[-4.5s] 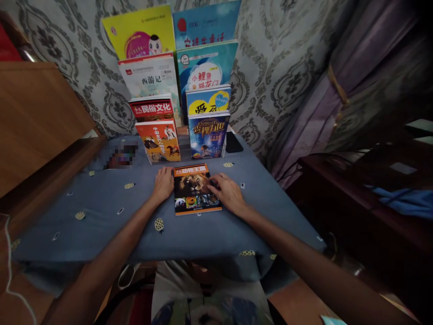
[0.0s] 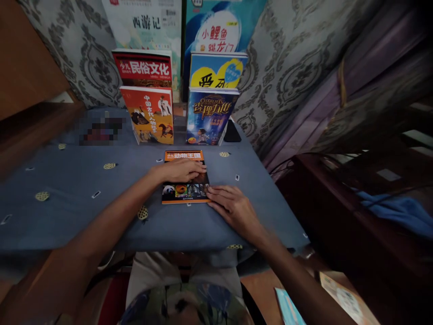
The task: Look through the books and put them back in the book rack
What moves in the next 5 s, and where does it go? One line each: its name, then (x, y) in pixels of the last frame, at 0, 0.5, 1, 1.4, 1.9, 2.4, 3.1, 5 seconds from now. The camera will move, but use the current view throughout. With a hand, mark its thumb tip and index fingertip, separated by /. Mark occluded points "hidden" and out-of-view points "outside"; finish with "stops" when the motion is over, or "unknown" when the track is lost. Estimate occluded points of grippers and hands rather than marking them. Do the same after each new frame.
black and orange book with lion cover: (185, 177) (185, 177) (185, 177) (185, 177) (185, 177) (185, 177) (187, 175) (146, 109)
left hand: (197, 175)/(209, 177) (199, 182)/(211, 183) (194, 206)/(208, 200) (157, 221)/(179, 206) (155, 219)/(175, 206) (162, 213)/(173, 202) (171, 169)/(171, 159) unknown
right hand: (208, 202)/(200, 195) (210, 203)/(201, 201) (209, 203)/(203, 200) (211, 203)/(203, 200) (170, 225)/(166, 203) (208, 219)/(201, 206) (201, 176)/(195, 173) (165, 115)/(163, 117)

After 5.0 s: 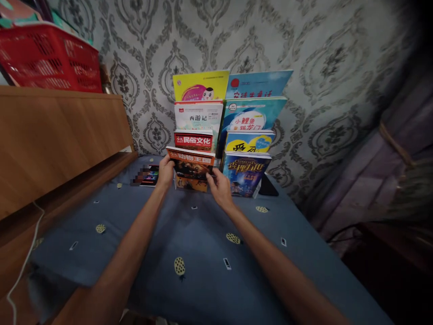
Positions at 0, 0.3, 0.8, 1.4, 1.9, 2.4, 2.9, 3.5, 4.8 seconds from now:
right hand: (207, 173)/(204, 174) (206, 172)/(203, 169) (209, 177)/(207, 169) (208, 180)/(205, 171) stops

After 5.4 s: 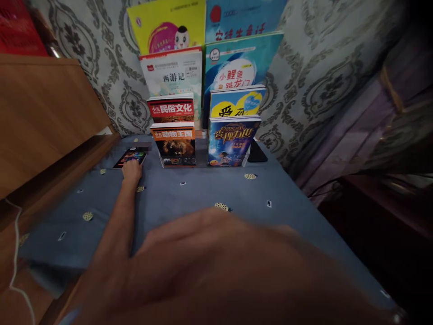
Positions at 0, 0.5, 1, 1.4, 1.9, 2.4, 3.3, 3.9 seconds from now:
black and red book with Great Wall cover: (132, 158) (131, 157) (134, 186) (151, 205) (217, 204) stops
left hand: (141, 164)/(137, 164) (140, 162)/(141, 163) (137, 174)/(137, 168) (154, 191)/(155, 180) (209, 188)/(208, 177) (206, 186)/(210, 178) (206, 186)/(208, 177) (211, 190)/(233, 184)

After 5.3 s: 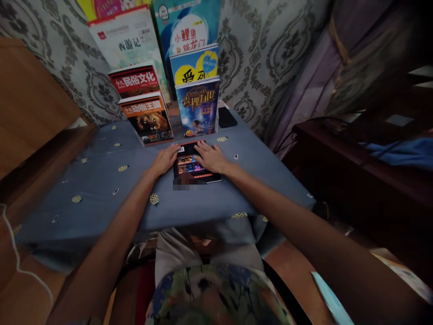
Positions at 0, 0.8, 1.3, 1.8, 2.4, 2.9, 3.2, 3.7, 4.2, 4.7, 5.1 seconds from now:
black and red book with Great Wall cover: (196, 163) (190, 184) (187, 184) (187, 144) (192, 161) stops
left hand: (176, 154)/(182, 147) (176, 166)/(184, 159) (172, 167)/(182, 171) (172, 162)/(174, 160) (172, 153)/(175, 151) (173, 152)/(176, 149) (172, 153)/(176, 149) (172, 152)/(176, 148) (172, 152)/(176, 149) (175, 155)/(184, 149) (193, 152)/(204, 148)
right hand: (193, 156)/(191, 147) (202, 217)/(196, 190) (211, 189)/(202, 183) (203, 147)/(203, 149) (204, 159)/(207, 157) (188, 156)/(183, 151) (175, 156)/(170, 147) (177, 154)/(175, 145) (201, 143)/(194, 139) (203, 139)/(194, 134) (202, 138)/(194, 132)

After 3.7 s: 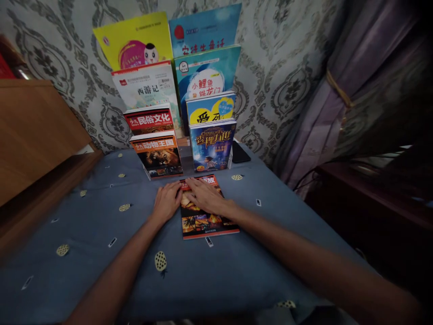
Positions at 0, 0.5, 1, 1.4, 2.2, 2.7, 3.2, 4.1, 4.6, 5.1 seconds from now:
left hand: (180, 191)/(184, 186) (180, 190)/(184, 186) (183, 194)/(193, 187) (205, 193)/(217, 187) (208, 190)/(215, 186) (207, 189)/(213, 188) (208, 194)/(218, 188) (216, 243)/(240, 236) (187, 251)/(206, 241) (178, 252)/(196, 240)
right hand: (186, 194)/(184, 182) (212, 181)/(204, 175) (214, 177)/(204, 170) (214, 176)/(204, 169) (216, 182)/(208, 173) (226, 201)/(214, 189) (232, 205)/(219, 192) (228, 211)/(219, 191) (225, 218)/(218, 193) (200, 252)/(187, 233)

